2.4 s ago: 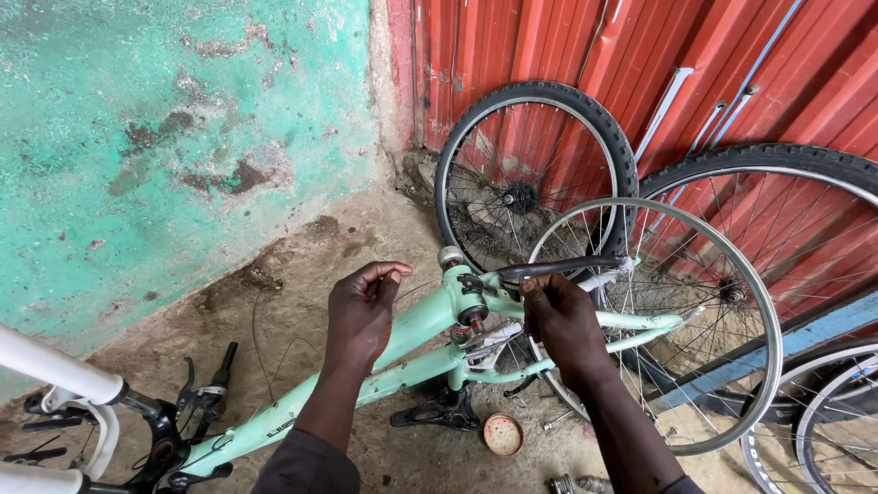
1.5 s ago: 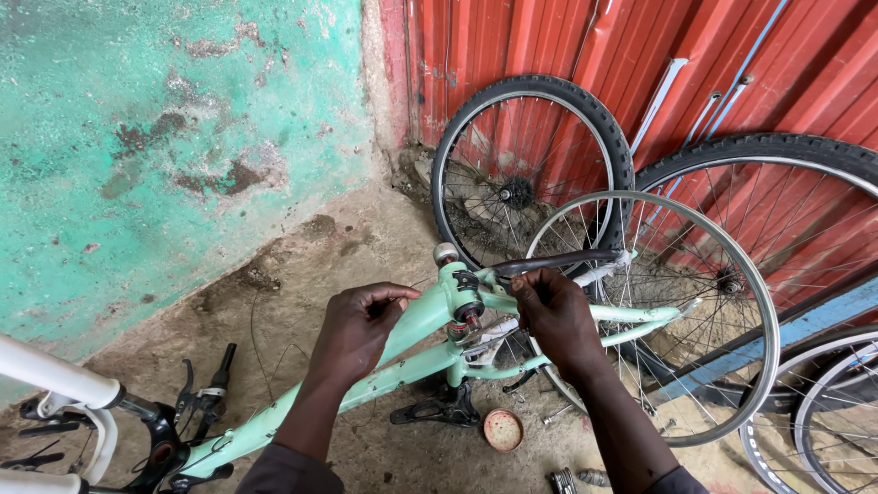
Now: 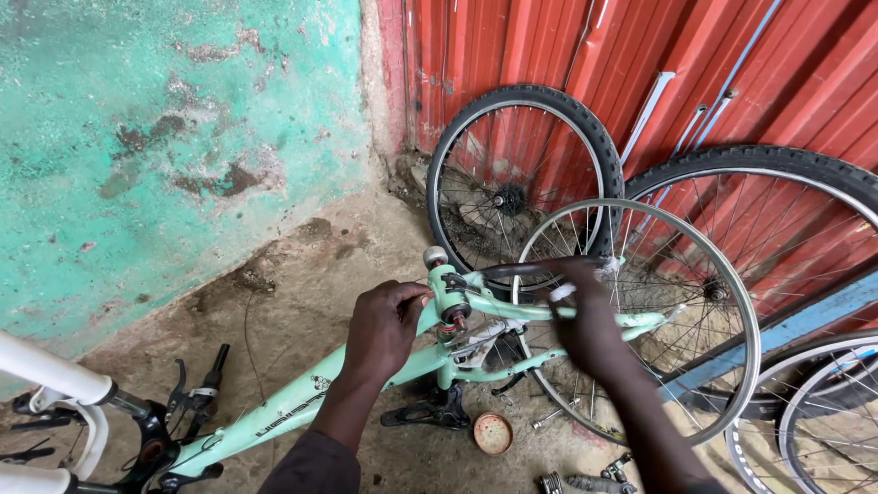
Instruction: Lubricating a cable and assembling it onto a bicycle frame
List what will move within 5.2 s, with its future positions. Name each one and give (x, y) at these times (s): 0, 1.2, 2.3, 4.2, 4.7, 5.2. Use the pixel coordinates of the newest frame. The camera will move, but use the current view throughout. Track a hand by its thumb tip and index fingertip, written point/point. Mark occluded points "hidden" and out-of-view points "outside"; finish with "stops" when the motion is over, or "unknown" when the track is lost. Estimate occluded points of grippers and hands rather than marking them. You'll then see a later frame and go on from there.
thin steel inner cable: (434, 292) (430, 296) (402, 332) (391, 304) stops
left hand: (423, 303)/(431, 295) (432, 307)/(430, 301) (405, 359)/(397, 331) (531, 464)/(536, 442) unknown
right hand: (557, 314)/(544, 266) (667, 325)/(675, 324) (640, 343)/(642, 336) outside (641, 412)/(628, 407) outside

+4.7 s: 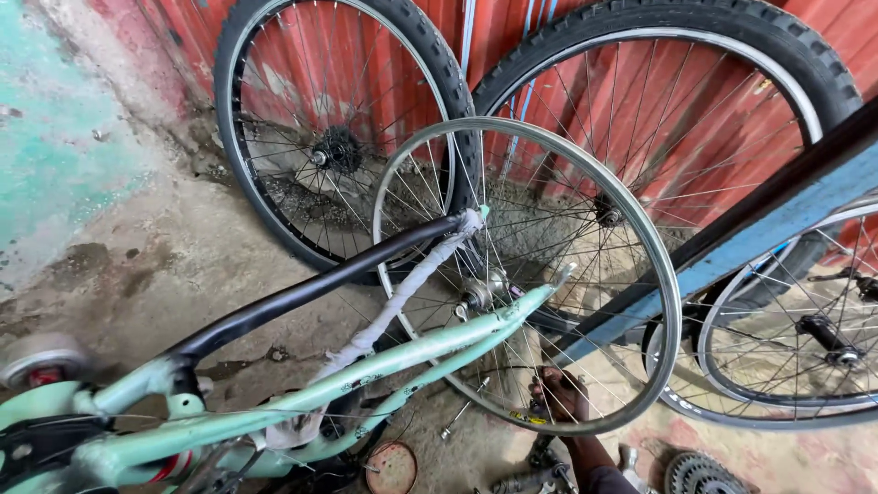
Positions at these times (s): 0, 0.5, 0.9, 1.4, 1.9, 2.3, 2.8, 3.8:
short black cable housing: hidden hidden hidden outside (9, 416) outside outside outside
right hand: (563, 372)/(549, 372) outside unknown

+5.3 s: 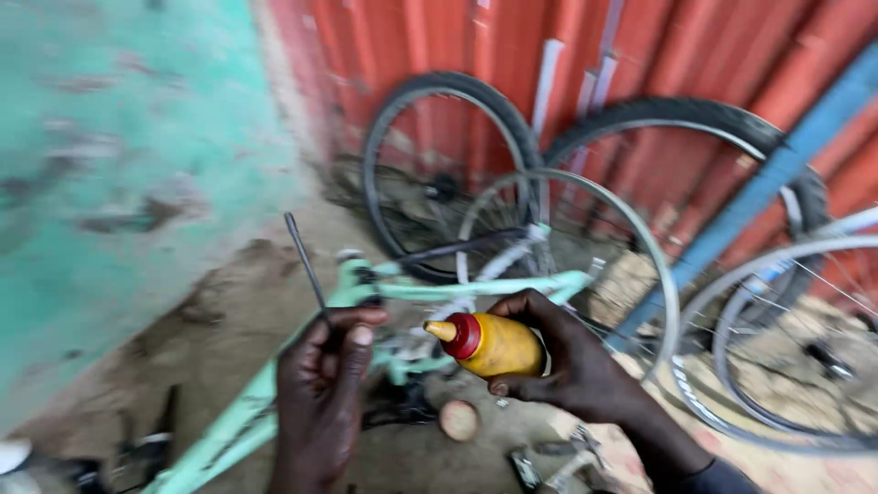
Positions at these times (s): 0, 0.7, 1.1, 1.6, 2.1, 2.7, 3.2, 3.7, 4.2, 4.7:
yellow oil bottle with red cap: (494, 344) (278, 422) (281, 428) (281, 421) (290, 413) (296, 409) (298, 412) (303, 410) (275, 465) (349, 370)
short black cable housing: (316, 288) (162, 378) (193, 367) (232, 350) (245, 345) (253, 339) (255, 342) (247, 347) (181, 348) (251, 367)
left hand: (368, 342)/(382, 329) (230, 393)/(247, 368) (265, 380)/(242, 397) (263, 388)/(267, 380) (269, 383)/(281, 368) (279, 379)/(287, 368) (282, 379)/(286, 375) (293, 375)/(279, 381) (177, 358)/(232, 347) (162, 358)/(178, 342)
right hand: (498, 396)/(496, 321) (325, 383)/(306, 392) (306, 459)/(310, 394) (300, 467)/(311, 395) (310, 459)/(320, 388) (315, 453)/(324, 385) (316, 456)/(325, 387) (314, 456)/(337, 376) (295, 487)/(300, 436) (359, 409)/(377, 329)

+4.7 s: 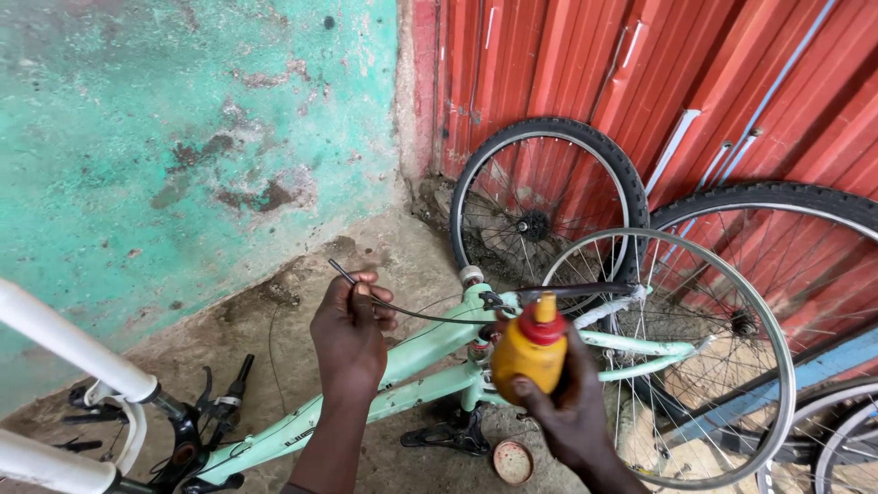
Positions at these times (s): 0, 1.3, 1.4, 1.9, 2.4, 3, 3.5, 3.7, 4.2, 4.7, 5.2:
yellow oil bottle with red cap: (531, 351) (542, 227) (542, 227) (550, 231) (601, 217) (672, 200) (666, 202) (670, 200) (684, 195) stops
short black cable housing: (423, 317) (503, 324) (499, 333) (496, 340) (535, 373) (540, 378) (540, 381) (540, 382) (543, 388) stops
left hand: (362, 284)/(373, 275) (492, 271)/(527, 271) (486, 268)/(526, 264) (472, 256)/(514, 243) (549, 319)/(561, 325) (554, 332)/(568, 347) (552, 329)/(565, 346) (554, 330)/(567, 346) (556, 340)/(571, 351) stops
right hand: (512, 386)/(540, 324) (579, 231)/(542, 228) (577, 232)/(543, 226) (577, 239)/(559, 230) (639, 199)/(599, 198) (704, 190)/(664, 180) (696, 191)/(659, 184) (698, 190)/(662, 183) (701, 203)/(703, 178) (699, 199)/(694, 182) (695, 198)/(691, 179)

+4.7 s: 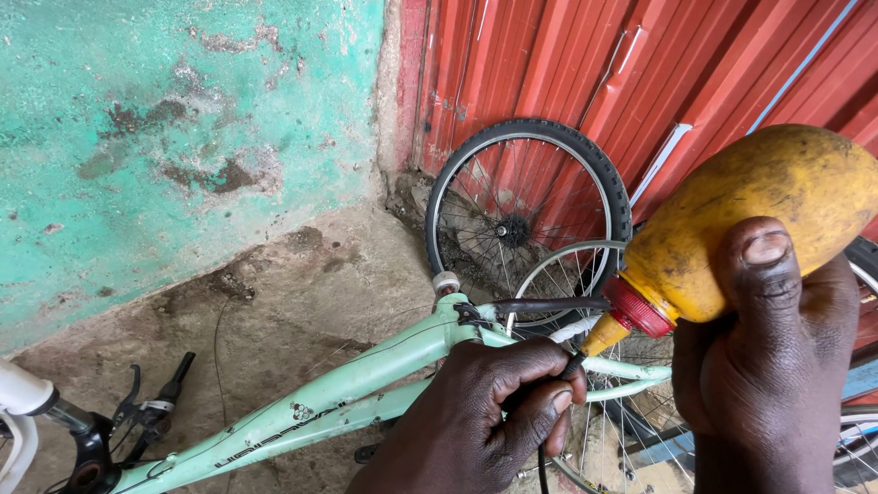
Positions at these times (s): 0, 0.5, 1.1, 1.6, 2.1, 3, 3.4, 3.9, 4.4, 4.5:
right hand: (772, 236)/(744, 210) (771, 236)/(741, 206) (755, 236)/(738, 211) (785, 245)/(737, 199) (758, 230)/(712, 208) (769, 232)/(722, 205) (766, 231)/(725, 210) (769, 229)/(731, 206) stops

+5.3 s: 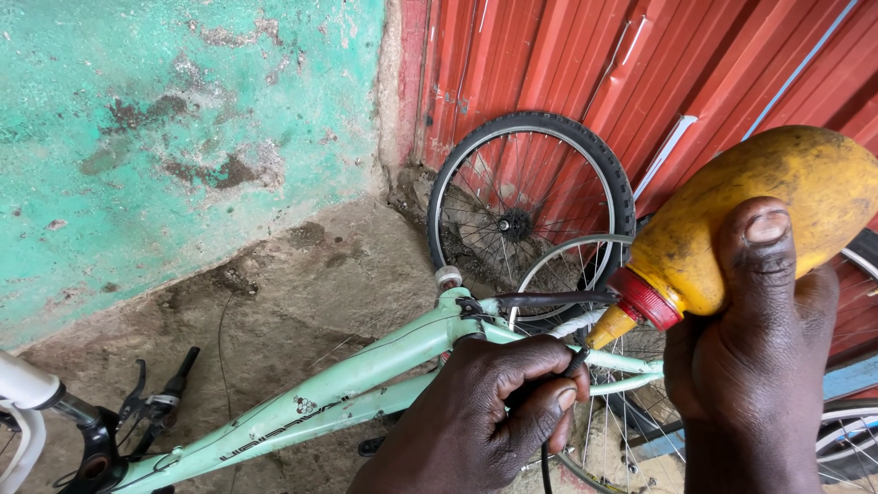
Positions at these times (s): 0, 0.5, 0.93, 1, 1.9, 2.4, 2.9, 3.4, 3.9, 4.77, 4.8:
yellow oil bottle with red cap: (741, 225) (753, 222) (744, 292) (758, 344) (540, 454) (515, 412) outside outside outside hidden hidden
short black cable housing: (545, 456) (533, 440) (372, 435) (366, 448) (472, 403) (440, 416) (560, 433) outside outside (510, 364) (497, 362)
left hand: (565, 392)/(573, 416) (531, 348)/(550, 363) (357, 331)/(371, 328) (368, 343)/(380, 338) (457, 423)/(469, 400) (428, 430)/(431, 412) (543, 450)/(546, 440) outside outside (515, 387)/(520, 384) (503, 384)/(508, 381)
right hand: (778, 217)/(733, 192) (867, 231)/(750, 173) (788, 354)/(768, 307) (769, 410)/(740, 354) (520, 450)/(549, 447) (500, 414)/(512, 400) outside/(563, 487) outside outside (675, 466)/(676, 479) (642, 439)/(646, 447)

